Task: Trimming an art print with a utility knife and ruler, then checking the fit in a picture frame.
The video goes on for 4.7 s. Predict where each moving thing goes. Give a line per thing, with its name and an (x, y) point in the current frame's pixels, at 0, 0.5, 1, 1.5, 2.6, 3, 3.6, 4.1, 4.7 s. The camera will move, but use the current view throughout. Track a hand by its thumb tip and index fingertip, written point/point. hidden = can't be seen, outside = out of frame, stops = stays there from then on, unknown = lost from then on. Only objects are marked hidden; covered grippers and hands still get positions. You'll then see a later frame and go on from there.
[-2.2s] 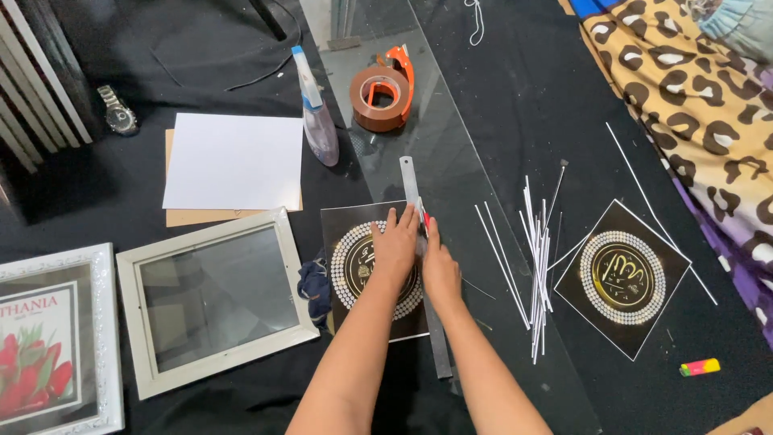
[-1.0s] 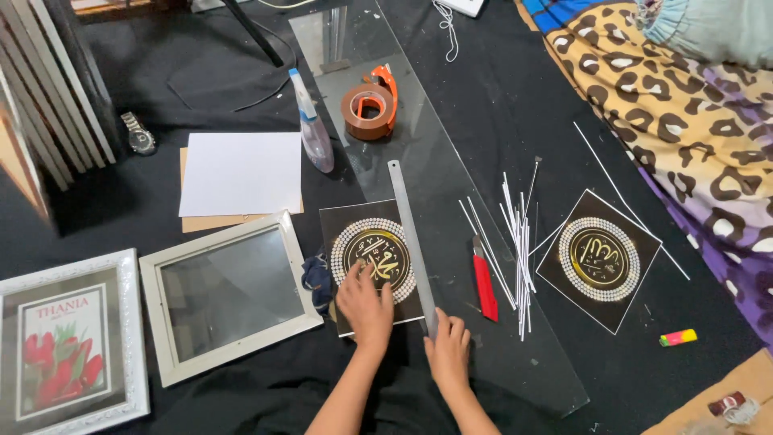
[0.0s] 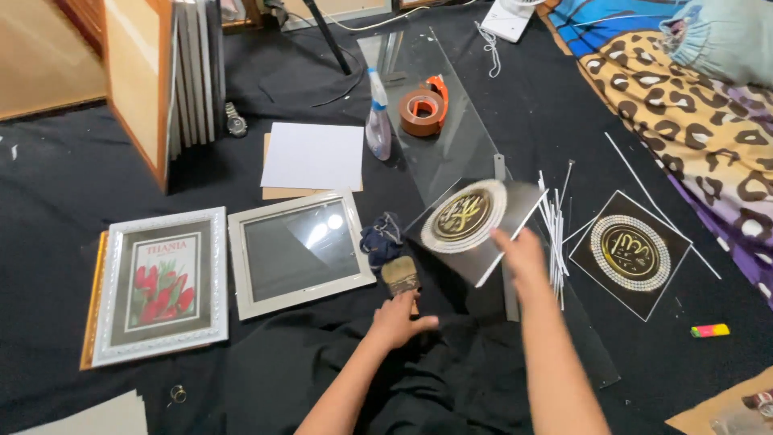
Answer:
black and gold calligraphy art print: (469, 217) (430, 212) (298, 224) (287, 226) (288, 231) (286, 232) (291, 230) (296, 232) (288, 234)
left hand: (438, 320)/(416, 298) (336, 331)/(307, 324) (293, 302)/(279, 298) (297, 294)/(276, 283) (286, 286)/(260, 275) (284, 282)/(259, 272) (269, 249)/(247, 232) (276, 235)/(252, 213) (324, 295)/(304, 268)
right hand: (489, 235)/(500, 233) (467, 212)/(475, 197) (333, 208)/(339, 199) (318, 207)/(323, 202) (330, 224)/(339, 201) (330, 221)/(339, 202) (333, 223)/(343, 201) stops

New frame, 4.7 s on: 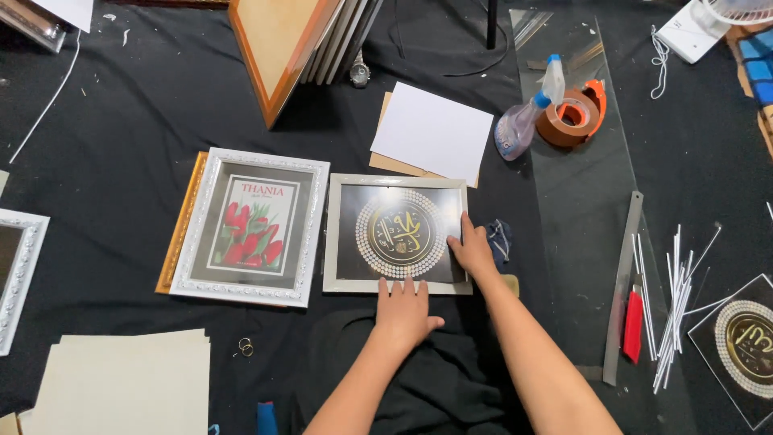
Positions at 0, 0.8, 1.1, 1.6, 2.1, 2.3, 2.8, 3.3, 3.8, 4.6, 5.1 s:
left hand: (440, 322)/(420, 282) (399, 289)/(370, 270) (398, 287)/(369, 272) (396, 287)/(368, 270) (403, 282)/(381, 261) (406, 276)/(386, 254) (411, 279)/(386, 255) (410, 279)/(385, 254) (411, 279)/(385, 255) (415, 283)/(388, 256) (400, 270)/(374, 253)
right hand: (452, 237)/(468, 215) (454, 269)/(464, 247) (459, 268)/(463, 247) (467, 261)/(465, 246) (455, 216)/(454, 198) (454, 213)/(455, 200) (453, 212)/(455, 192) (451, 213)/(452, 193) (449, 213)/(451, 194) (458, 247)/(467, 244) (496, 244)/(497, 241)

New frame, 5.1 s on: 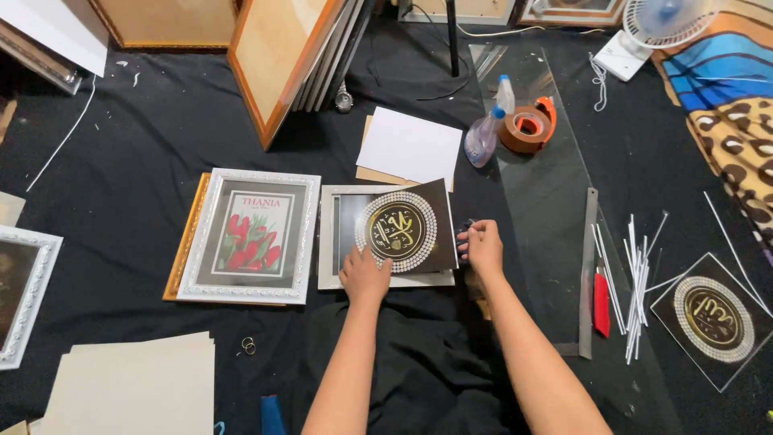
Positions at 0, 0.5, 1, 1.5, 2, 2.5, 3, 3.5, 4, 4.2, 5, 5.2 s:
black and gold calligraphy art print: (400, 230) (401, 233) (472, 229) (418, 262) (485, 266) (519, 272) (528, 265) (517, 265) (504, 264) stops
steel ruler: (588, 272) (588, 272) (588, 272) (588, 272) (588, 272) (590, 289) (592, 286) (542, 274) (528, 278) (526, 277) stops
left hand: (390, 259)/(366, 248) (379, 257)/(364, 252) (444, 300)/(428, 293) (438, 312)/(423, 314) (502, 309)/(494, 319) (533, 304)/(513, 310) (557, 305)/(549, 307) (553, 288)/(558, 270) (543, 289)/(550, 263) (545, 289)/(553, 259) (539, 289)/(549, 255) (539, 289)/(548, 255)
right hand: (472, 231)/(473, 228) (449, 265)/(459, 262) (535, 270)/(535, 263) (531, 345)/(534, 354) (512, 392)/(503, 394) (605, 347)/(604, 345) (610, 345)/(622, 332) (577, 340)/(593, 323) (564, 335)/(573, 317) stops

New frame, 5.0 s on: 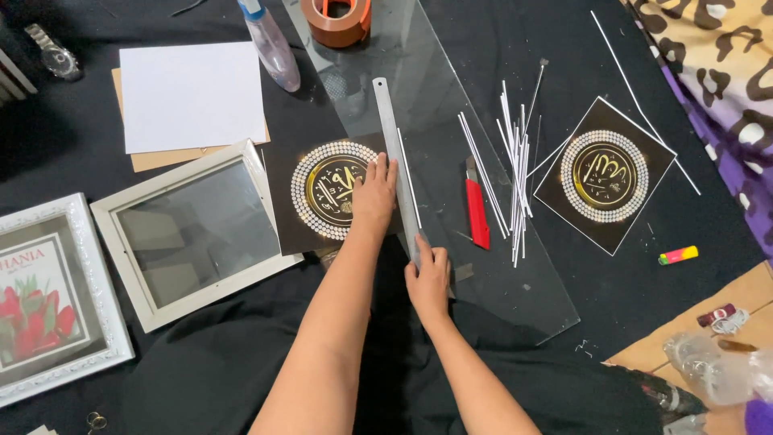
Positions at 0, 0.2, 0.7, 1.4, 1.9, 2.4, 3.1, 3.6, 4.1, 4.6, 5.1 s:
steel ruler: (399, 176) (397, 175) (397, 177) (396, 179) (397, 180) (398, 180) (398, 183) (399, 184) (404, 195) stops
red utility knife: (477, 208) (477, 208) (477, 208) (477, 208) (477, 208) (477, 208) (477, 208) (477, 208) (477, 208) (441, 168) (403, 156)
left hand: (391, 209)/(393, 161) (391, 208)/(392, 161) (391, 209)/(392, 163) (391, 210)/(392, 164) (392, 211)/(392, 165) (399, 212)/(392, 166) (400, 215)/(394, 164) (402, 216)/(395, 163) (401, 218)/(395, 162) (398, 217)/(394, 160) (393, 180)/(394, 157)
right hand: (413, 265)/(418, 238) (415, 263)/(418, 238) (414, 264)/(418, 239) (415, 266)/(419, 240) (416, 267)/(419, 241) (414, 267)/(418, 241) (414, 268)/(417, 241) (415, 268)/(418, 242) (427, 248)/(437, 229) (438, 183)/(443, 176) (405, 177)/(407, 146)

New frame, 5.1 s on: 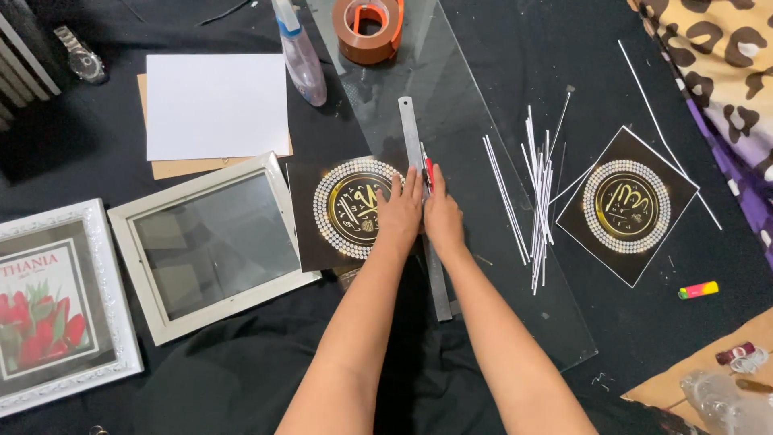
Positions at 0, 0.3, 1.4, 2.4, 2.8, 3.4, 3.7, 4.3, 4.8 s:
red utility knife: (430, 176) (428, 176) (436, 220) (450, 290) (456, 256) (429, 179) (431, 186) (439, 232) (447, 272)
left hand: (418, 200)/(419, 176) (423, 200)/(419, 176) (419, 228)/(419, 179) (420, 232)/(418, 177) (423, 237)/(419, 179) (413, 201)/(419, 178) (412, 197)/(419, 177) (415, 213)/(419, 176) (415, 209)/(421, 177)
right hand: (432, 198)/(435, 167) (431, 201)/(431, 168) (440, 249)/(440, 214) (452, 319)/(460, 285) (453, 276)/(461, 241) (433, 201)/(434, 170) (435, 212)/(436, 180) (444, 261)/(444, 227) (452, 299)/(453, 266)

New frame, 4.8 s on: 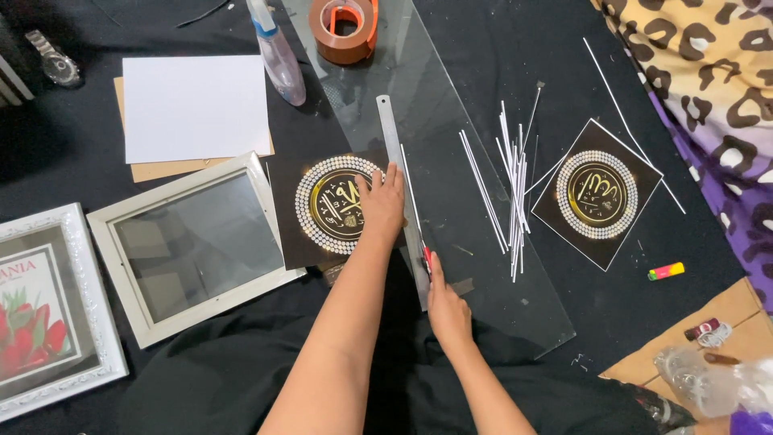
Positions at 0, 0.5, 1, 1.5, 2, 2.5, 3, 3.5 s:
steel ruler: (406, 203) (407, 203) (405, 203) (403, 200) (405, 202) (407, 200) (408, 200) (446, 206)
red utility knife: (429, 261) (435, 281) (412, 167) (407, 166) (418, 210) (475, 230) (478, 258) (478, 258)
left hand: (395, 202)/(400, 171) (402, 223)/(398, 169) (394, 193)/(397, 170) (389, 190)/(398, 168) (401, 225)/(397, 171) (403, 204)/(401, 180) (386, 258)/(369, 267) (377, 240)/(379, 246)
right hand: (435, 287)/(435, 256) (439, 310)/(446, 276) (416, 190)/(418, 161) (413, 192)/(413, 162) (427, 236)/(426, 202) (457, 253)/(472, 226) (417, 290)/(431, 259) (457, 292)/(469, 265)

